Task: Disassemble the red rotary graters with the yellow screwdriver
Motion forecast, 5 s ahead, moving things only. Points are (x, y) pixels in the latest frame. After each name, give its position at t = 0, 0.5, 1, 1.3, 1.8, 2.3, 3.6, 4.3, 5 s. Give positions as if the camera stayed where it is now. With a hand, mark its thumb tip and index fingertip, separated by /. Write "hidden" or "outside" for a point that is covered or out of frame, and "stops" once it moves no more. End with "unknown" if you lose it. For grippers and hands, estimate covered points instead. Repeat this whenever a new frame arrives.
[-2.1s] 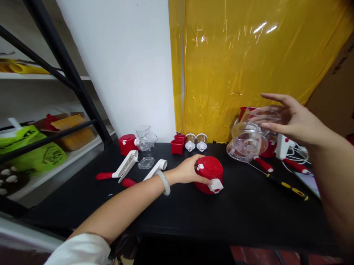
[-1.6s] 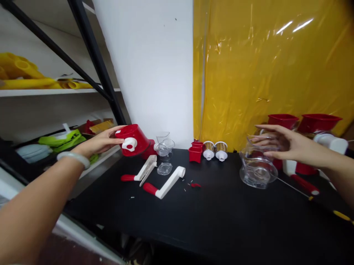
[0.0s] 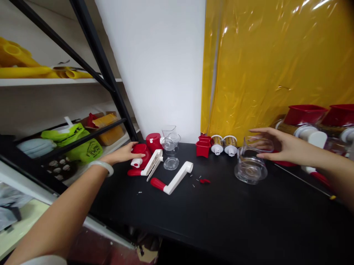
clear plastic grater housing: (252, 159) (254, 156) (252, 143) stops
white crank handle with red grip: (175, 180) (175, 180) (182, 172) (180, 167) (184, 174) (187, 158) (189, 159) (190, 159) (193, 161)
yellow and black screwdriver: (332, 197) (332, 197) (332, 197) (332, 197) (332, 197) (347, 202) (256, 167) (253, 167) (250, 164)
left hand: (144, 154)/(140, 144) (152, 147)/(145, 133) (186, 179)/(182, 174) (180, 173)/(177, 172) (195, 171)/(190, 170) (197, 157)/(194, 152) (194, 156)/(193, 151) (194, 159)/(192, 149) (198, 161)/(195, 155)
right hand: (257, 154)/(250, 134) (257, 150)/(249, 133) (259, 138)/(252, 125) (310, 184)/(312, 189) (343, 200)/(348, 203) outside (269, 172)/(270, 168) (282, 150)/(271, 167) (277, 155)/(272, 173)

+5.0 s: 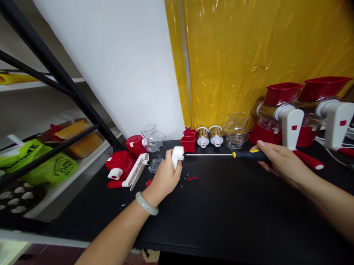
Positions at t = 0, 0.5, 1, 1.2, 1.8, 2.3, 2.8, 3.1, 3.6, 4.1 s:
white crank handle with red grip: (175, 162) (175, 168) (175, 171) (176, 171) stops
left hand: (181, 162)/(178, 155) (182, 162)/(178, 160) (183, 163)/(179, 161) (182, 163)/(179, 162) (185, 167)/(180, 165) stops
right hand: (258, 143)/(256, 161) (268, 142)/(249, 155) (263, 157)/(262, 141) (261, 146)/(254, 152) (264, 143)/(257, 153) (267, 143)/(253, 150) unknown

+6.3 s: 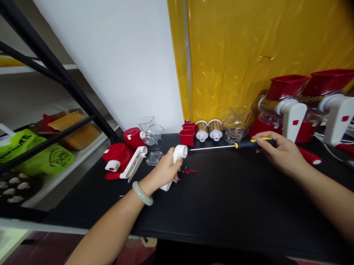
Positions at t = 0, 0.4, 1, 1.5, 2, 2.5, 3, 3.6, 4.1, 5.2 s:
white crank handle with red grip: (174, 166) (173, 165) (174, 166) (173, 165) (174, 165) (172, 165) (174, 166) (172, 165) (174, 160) (166, 150)
yellow and black screwdriver: (237, 146) (235, 148) (236, 148) (233, 149) (235, 151) (233, 147) (233, 154) (233, 147) (229, 151) (237, 148)
left hand: (182, 159)/(179, 159) (181, 159)/(178, 158) (182, 159)/(179, 156) (181, 158)/(177, 157) (181, 159)/(178, 157) (180, 159)/(177, 157) (182, 160)/(180, 160) (181, 161)/(179, 159) (187, 165)/(182, 154) (174, 156)/(167, 138)
right hand: (254, 140)/(253, 140) (253, 141)/(252, 142) (253, 141)/(252, 142) (266, 138)/(250, 135) (260, 139)/(249, 145) (254, 150)/(252, 135) (249, 151)/(249, 141) (252, 144)/(252, 138) (248, 148)/(246, 142) (265, 147)/(267, 140)

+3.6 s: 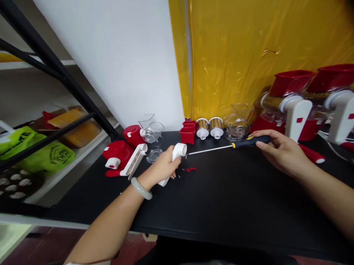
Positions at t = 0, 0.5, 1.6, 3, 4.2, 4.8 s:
white crank handle with red grip: (173, 163) (174, 158) (166, 148) (164, 151) (174, 160) (171, 145)
yellow and black screwdriver: (234, 145) (230, 149) (239, 146) (240, 151) (239, 156) (236, 146)
left hand: (181, 159)/(179, 157) (187, 163)/(183, 152) (174, 154)/(167, 136) (171, 153)/(168, 138) (180, 153)/(179, 152) (176, 149)/(175, 142)
right hand: (254, 142)/(254, 136) (249, 146)/(248, 140) (268, 146)/(269, 138) (281, 141)/(258, 144) (269, 161)/(261, 157) (262, 140)/(258, 152)

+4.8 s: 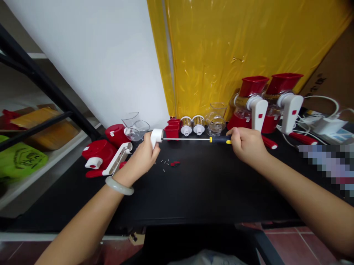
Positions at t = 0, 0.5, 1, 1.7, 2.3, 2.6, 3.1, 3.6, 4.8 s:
white crank handle with red grip: (155, 141) (146, 141) (141, 141) (137, 144) (135, 146) (143, 144) (138, 149) (135, 148) hidden
yellow and black screwdriver: (211, 139) (209, 134) (212, 135) (208, 139) (205, 134) (203, 139) (207, 141) (202, 137) (202, 137)
left hand: (159, 145)/(158, 139) (150, 142)/(146, 136) (146, 144)/(138, 130) unknown
right hand: (229, 132)/(228, 143) (236, 112)/(227, 125) (247, 118)/(238, 126) (228, 120)/(229, 138) (238, 114)/(224, 127) (232, 144)/(225, 139) (232, 128)/(227, 139) (240, 136)/(229, 116) (224, 134)/(227, 116)

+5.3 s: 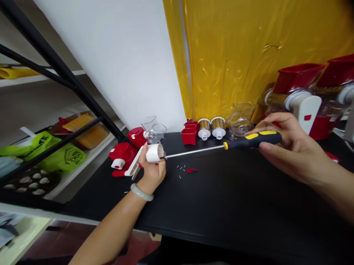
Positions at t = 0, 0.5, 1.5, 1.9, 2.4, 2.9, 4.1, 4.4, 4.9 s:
right hand: (257, 144)/(262, 126) (253, 144)/(253, 134) (261, 136)/(242, 144) (261, 148)/(254, 126) (256, 152)/(254, 129) (261, 144)/(260, 124) (255, 135)/(248, 140) (262, 149)/(254, 127) (264, 144)/(246, 133)

